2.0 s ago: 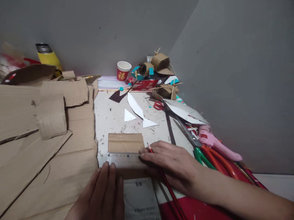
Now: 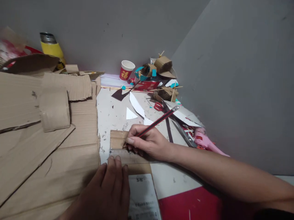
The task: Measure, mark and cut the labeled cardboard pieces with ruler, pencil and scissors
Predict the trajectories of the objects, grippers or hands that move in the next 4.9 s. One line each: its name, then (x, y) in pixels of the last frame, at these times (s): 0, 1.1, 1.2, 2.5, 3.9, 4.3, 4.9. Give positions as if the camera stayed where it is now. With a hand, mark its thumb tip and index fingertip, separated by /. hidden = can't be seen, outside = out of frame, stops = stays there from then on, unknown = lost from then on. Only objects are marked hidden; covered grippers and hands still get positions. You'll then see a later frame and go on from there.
clear plastic ruler: (136, 158) (136, 158) (136, 158) (137, 161) hidden (138, 162) (169, 129)
red and black pencil: (152, 126) (148, 128) (149, 129) (208, 177) (157, 136) (181, 181) (227, 176)
left hand: (134, 207)/(126, 171) (127, 197)/(126, 171) (126, 197)/(126, 172) (122, 194)/(125, 176) unknown
right hand: (125, 139)/(129, 144) (123, 144)/(128, 150) (123, 143)/(128, 149) (158, 149)/(146, 139) (126, 144)/(124, 150) (156, 169)/(148, 149) (193, 149)/(192, 132)

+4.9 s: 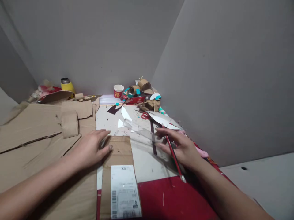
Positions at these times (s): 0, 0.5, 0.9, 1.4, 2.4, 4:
cardboard piece with white shipping label: (119, 174) (124, 181) (127, 155) (131, 170) (129, 161) (130, 158)
clear plastic ruler: (142, 131) (148, 127) (152, 124) (143, 135) (144, 135) (125, 161)
red and black pencil: (175, 158) (176, 154) (183, 154) (178, 164) (177, 161) (141, 155)
left hand: (110, 147)/(110, 135) (118, 147)/(110, 143) (105, 151)/(94, 148) (106, 164)/(98, 163) (115, 166)/(106, 185) (100, 182)/(111, 169)
right hand: (157, 143)/(155, 132) (160, 141)/(159, 128) (164, 139)/(163, 127) (158, 149)/(155, 136) (158, 147)/(155, 134) (141, 169)/(133, 157)

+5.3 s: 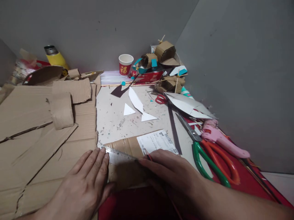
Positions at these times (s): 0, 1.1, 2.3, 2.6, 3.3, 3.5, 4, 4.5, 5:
left hand: (112, 178)/(111, 158) (112, 178)/(110, 157) (110, 183)/(113, 161) (109, 183)/(113, 161) (117, 192)/(117, 161) (118, 192)/(119, 161) (115, 191)/(116, 163) stops
right hand: (151, 175)/(139, 162) (159, 177)/(139, 161) (161, 178)/(139, 163) (161, 180)/(139, 164) (160, 179)/(140, 163) (158, 178)/(140, 163) stops

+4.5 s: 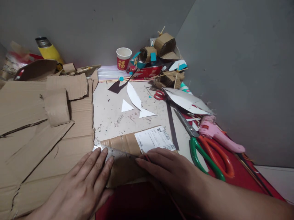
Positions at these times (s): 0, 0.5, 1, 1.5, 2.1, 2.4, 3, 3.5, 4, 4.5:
right hand: (153, 172)/(136, 161) (154, 172)/(135, 160) (159, 174)/(135, 161) (155, 171)/(135, 159) (154, 172)/(136, 160) (154, 172)/(136, 161) (154, 176)/(132, 161) (157, 174)/(135, 163) (154, 175)/(134, 161) (152, 175)/(135, 160)

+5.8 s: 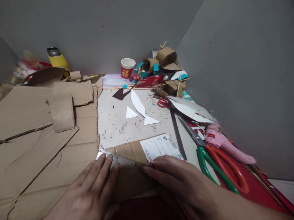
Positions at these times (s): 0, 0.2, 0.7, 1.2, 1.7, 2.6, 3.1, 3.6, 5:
red and black pencil: (156, 167) (156, 166) (156, 166) (157, 167) (158, 166) (188, 203) (166, 146) (137, 140) (132, 136)
left hand: (116, 200)/(117, 169) (116, 200)/(116, 168) (116, 197)/(117, 167) (114, 197)/(120, 169) (117, 198)/(120, 170) (113, 197)/(121, 172) (120, 195)/(121, 170) stops
right hand: (165, 182)/(141, 170) (163, 182)/(142, 170) (164, 181)/(142, 169) (163, 182)/(142, 169) (162, 183)/(143, 169) (169, 184)/(147, 169) (130, 142)/(122, 150) (112, 152)/(113, 150) (112, 149)/(111, 150)

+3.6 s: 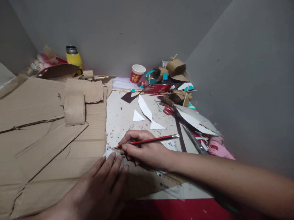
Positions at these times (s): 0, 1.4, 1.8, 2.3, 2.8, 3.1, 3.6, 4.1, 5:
red and black pencil: (147, 141) (141, 136) (145, 138) (152, 138) (161, 149) (171, 154) (185, 159) (212, 157) (195, 153)
left hand: (127, 195)/(127, 168) (127, 193)/(127, 168) (127, 194)/(128, 168) (128, 191)/(129, 167) (123, 192)/(128, 167) (122, 190)/(128, 168) (127, 192)/(128, 168) (121, 192)/(129, 170) (127, 197)/(126, 174)
right hand: (121, 150)/(122, 148) (120, 147)/(120, 148) (123, 148)/(125, 150) (130, 152)/(132, 154) (134, 155)/(138, 159) (142, 160)/(145, 164) (151, 163)/(155, 169) (163, 155)/(159, 153) (150, 157)/(151, 160)

